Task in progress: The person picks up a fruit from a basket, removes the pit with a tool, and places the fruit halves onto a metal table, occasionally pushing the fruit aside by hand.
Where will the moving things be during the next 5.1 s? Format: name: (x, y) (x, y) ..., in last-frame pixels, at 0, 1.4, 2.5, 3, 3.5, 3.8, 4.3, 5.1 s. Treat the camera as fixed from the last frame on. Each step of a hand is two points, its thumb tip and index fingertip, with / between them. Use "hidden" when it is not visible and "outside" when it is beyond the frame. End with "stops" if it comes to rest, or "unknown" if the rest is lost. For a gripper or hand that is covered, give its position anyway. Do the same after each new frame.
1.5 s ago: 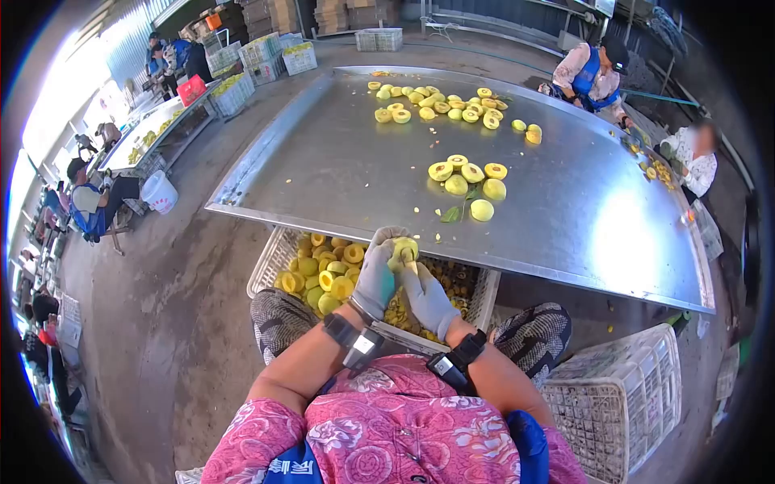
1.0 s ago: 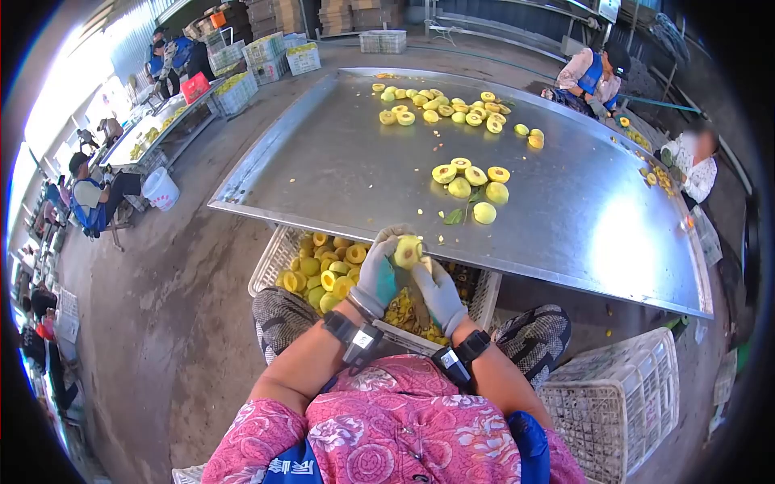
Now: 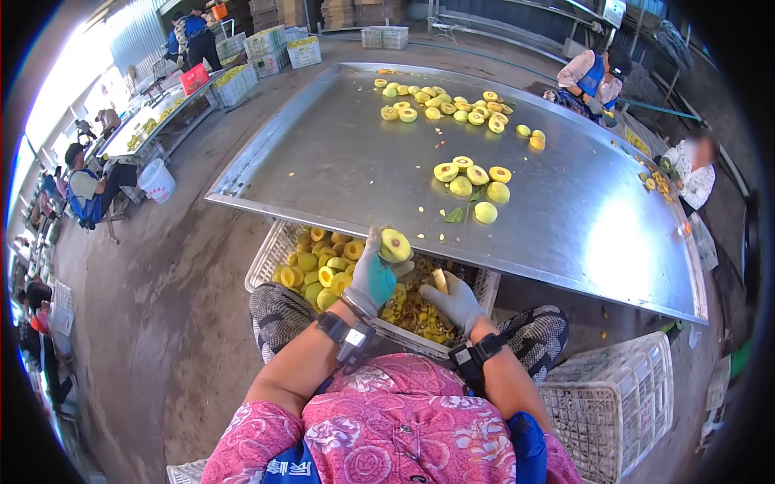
pitting tool with wooden handle: (440, 281) (413, 281) hidden hidden (400, 295) (401, 295) (404, 295) (415, 270)
yellow-green peach half: (395, 246) (403, 270) (387, 255) (387, 271) (395, 277) (400, 275) (408, 272) hidden
left hand: (373, 233)/(391, 230) (415, 246)/(406, 257) (386, 225)/(393, 233) (391, 241)/(399, 256) (409, 254)/(409, 265) (408, 261)/(406, 257) (417, 254)/(418, 263) (379, 250)/(386, 247)
right hand: (425, 288)/(434, 283) (408, 289)/(414, 282) (392, 262)/(382, 283) (398, 272)/(386, 297) (405, 280)/(395, 302) (399, 283)/(387, 304) (408, 279)/(396, 302) (413, 284)/(425, 276)

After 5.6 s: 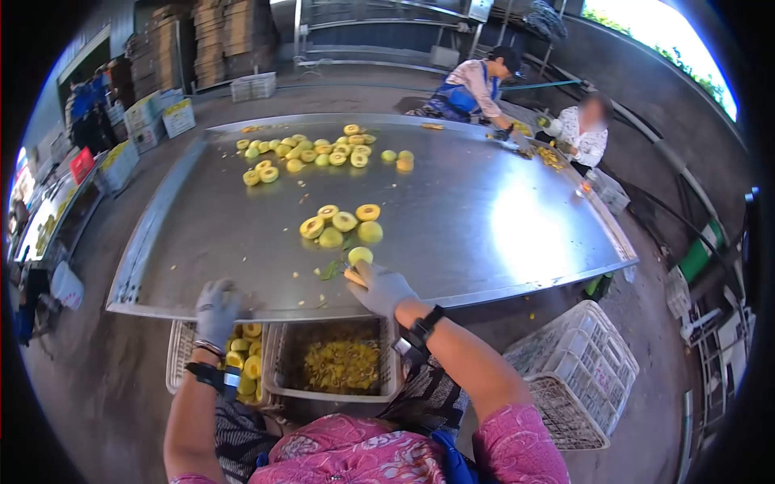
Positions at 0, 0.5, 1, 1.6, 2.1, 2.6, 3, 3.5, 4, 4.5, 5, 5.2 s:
pitting tool with wooden handle: (355, 277) (333, 194) (326, 223) (346, 246) (282, 223) (230, 204) (242, 190) (392, 167) (308, 238) (350, 267) (320, 313) (296, 336)
yellow-green peach half: hidden hidden hidden hidden hidden hidden (260, 248) (260, 248) (260, 248) (259, 272) (248, 269) (235, 302)
left hand: (237, 294)/(230, 282) (213, 283)/(210, 286) (214, 282)/(211, 285) (213, 282)/(210, 286) (212, 283)/(210, 288) (220, 279)/(218, 280) (220, 276)/(221, 272) (221, 279)/(222, 276) (221, 282)/(217, 276) (250, 251)/(244, 247) (245, 269)/(246, 265) (222, 294)/(235, 286)
right hand: (352, 283)/(360, 272) (325, 201)/(331, 196) (324, 232)/(325, 221) (344, 248)/(345, 243) (350, 162)/(357, 163) (233, 204)/(233, 200) (248, 182)/(245, 180) (390, 171)/(391, 162) (307, 245)/(307, 231) (344, 282)/(344, 267) (308, 329)/(315, 312) (292, 347)/(300, 336)

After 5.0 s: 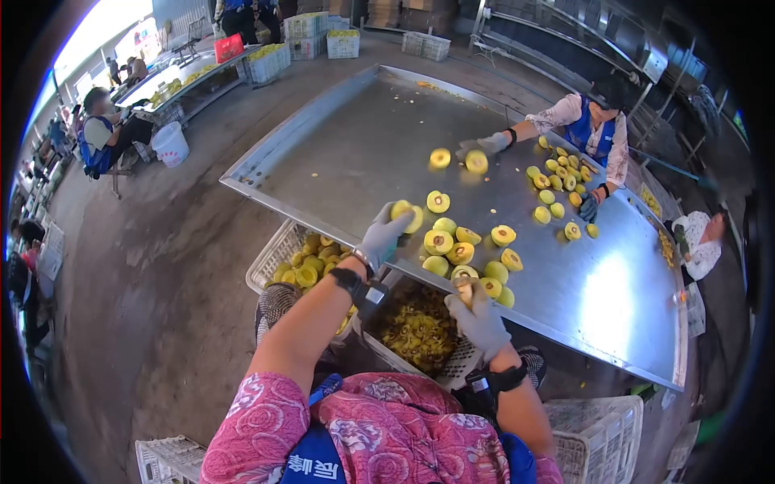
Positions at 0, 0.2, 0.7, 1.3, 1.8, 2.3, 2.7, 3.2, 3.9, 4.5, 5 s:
pitting tool with wooden handle: (466, 292) (437, 301) (416, 298) (405, 313) (404, 319) (394, 343) (410, 331) (447, 296) (447, 289) (446, 290) (449, 284)
yellow-green peach half: (408, 217) (390, 241) (400, 286) (402, 294) (404, 299) (397, 312) hidden hidden hidden hidden hidden
left hand: (412, 216)/(409, 212) (387, 230)/(401, 228) (387, 267)/(404, 265) (391, 267)/(408, 278) (396, 271)/(414, 283) (392, 279)/(409, 302) (334, 264)/(328, 263) (337, 318)/(319, 274) (352, 270)/(342, 253) (341, 262)/(338, 251) (338, 298)/(328, 273)
right hand: (451, 300)/(460, 287) (431, 310)/(437, 302) (410, 305)/(413, 294) (401, 319)/(403, 306) (402, 324)/(391, 334) (402, 329)/(387, 349) (405, 337)/(416, 331) (441, 300)/(452, 283) (440, 288)/(454, 281) (444, 294)/(455, 277) (450, 294)/(461, 280)

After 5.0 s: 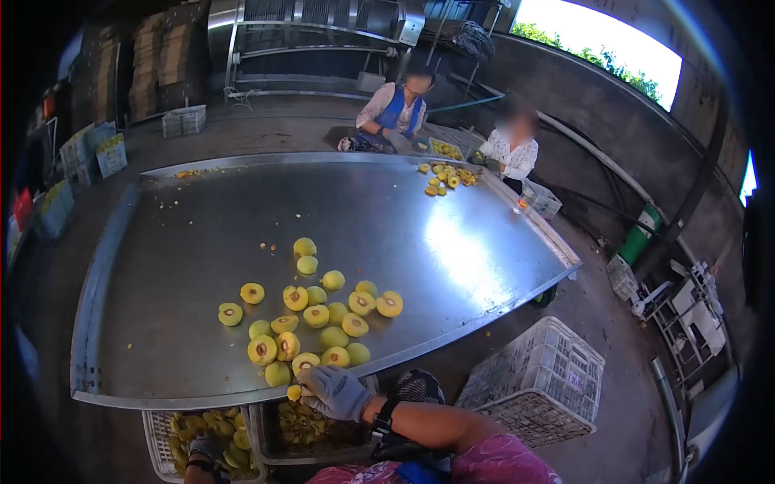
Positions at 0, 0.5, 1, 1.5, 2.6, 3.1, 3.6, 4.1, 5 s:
pitting tool with wooden handle: (297, 392) (306, 412) (327, 441) (320, 443) (289, 428) (292, 439) stops
yellow-green peach half: (263, 350) (263, 350) (264, 348) (256, 359) (271, 419) (274, 426) (276, 431) stops
left hand: (231, 442)/(206, 424) (206, 441)/(197, 431) (265, 349)/(239, 343) (265, 369)/(236, 352) (241, 417)/(258, 405) (240, 417)/(265, 411) (249, 426)/(269, 415) (243, 421)/(267, 415) (252, 422)/(271, 417)
right hand: (305, 400)/(304, 381) (311, 426)/(315, 414) (324, 450)/(328, 439) (320, 451)/(318, 439) (289, 440)/(285, 419) (290, 449)/(284, 444) (289, 450)/(293, 457) (290, 453)/(287, 456) (288, 454)/(283, 456)

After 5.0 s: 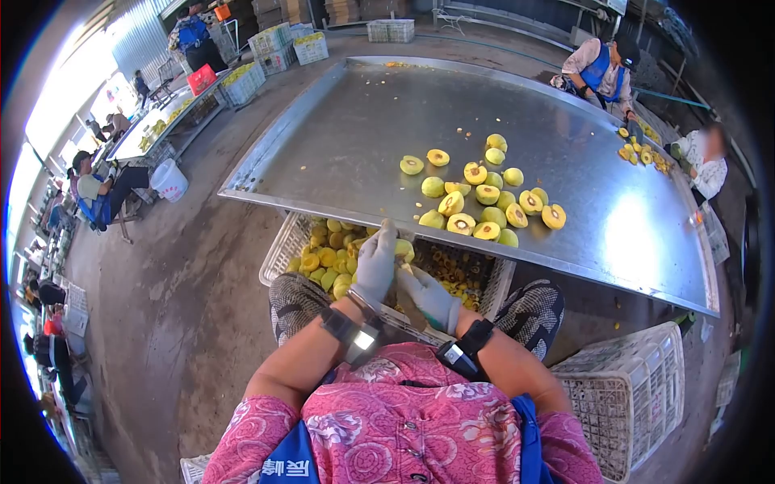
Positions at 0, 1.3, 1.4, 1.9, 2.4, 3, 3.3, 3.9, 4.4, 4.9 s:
pitting tool with wooden handle: (406, 269) (430, 274) (429, 272) (441, 265) (422, 315) (416, 252) (407, 256) (402, 268) (403, 291) (411, 291)
yellow-green peach half: (432, 220) (432, 220) (432, 220) (429, 208) (393, 224) (389, 238) (395, 245) (399, 251) (403, 264) (402, 263)
left hand: (388, 224)/(407, 235) (402, 218)/(388, 204) (434, 222)/(416, 202) (435, 212)/(425, 199) (373, 208)/(396, 202) (371, 224)/(388, 215) (374, 228)/(393, 224) (377, 218)/(407, 236) (393, 227)/(414, 257) (384, 229)/(411, 248)
right hand: (399, 273)/(392, 280) (433, 265)/(417, 278) (433, 264)/(416, 278) (437, 273)/(437, 277) (418, 316)/(428, 318) (412, 259)/(400, 272) (403, 263)/(407, 259) (395, 275)/(401, 265) (403, 277)/(394, 300) (420, 278)/(405, 300)

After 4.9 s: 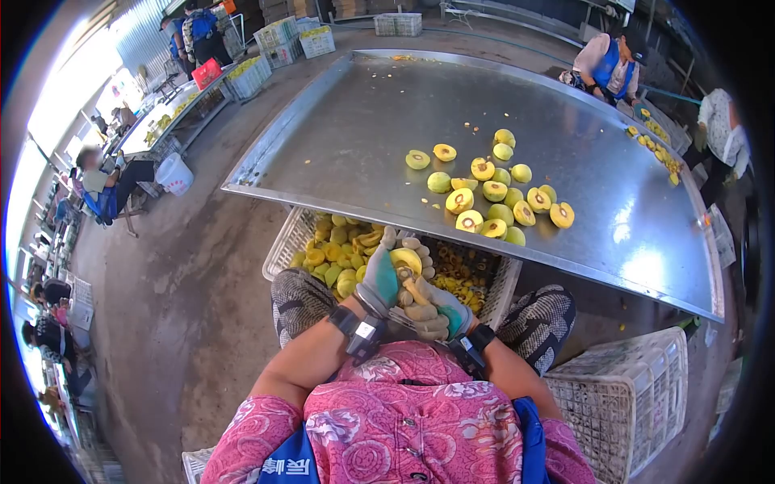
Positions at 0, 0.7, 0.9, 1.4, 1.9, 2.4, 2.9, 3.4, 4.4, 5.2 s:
pitting tool with wooden handle: (414, 290) (439, 290) (436, 295) (439, 285) (442, 272) (447, 256) (441, 255) (435, 263) hidden hidden
yellow-green peach half: (469, 223) (469, 223) (478, 203) (458, 198) (422, 222) (431, 237) (433, 244) (432, 246) (384, 270) hidden
left hand: (388, 226)/(415, 246) (465, 201)/(451, 181) (473, 212)/(462, 180) (453, 197)/(451, 184) (406, 205)/(424, 204) (413, 215)/(430, 211) (414, 221)/(431, 222) (412, 213)/(435, 227) (384, 225)/(394, 237) (370, 241)/(382, 254)
right hand: (424, 277)/(408, 300) (440, 286)/(431, 300) (432, 292)/(429, 298) (434, 319)/(439, 321) (440, 325)/(439, 325) (440, 265)/(438, 265) (435, 259)/(436, 252) (427, 267)/(422, 265) (395, 274)/(381, 298) (377, 295)/(375, 323)

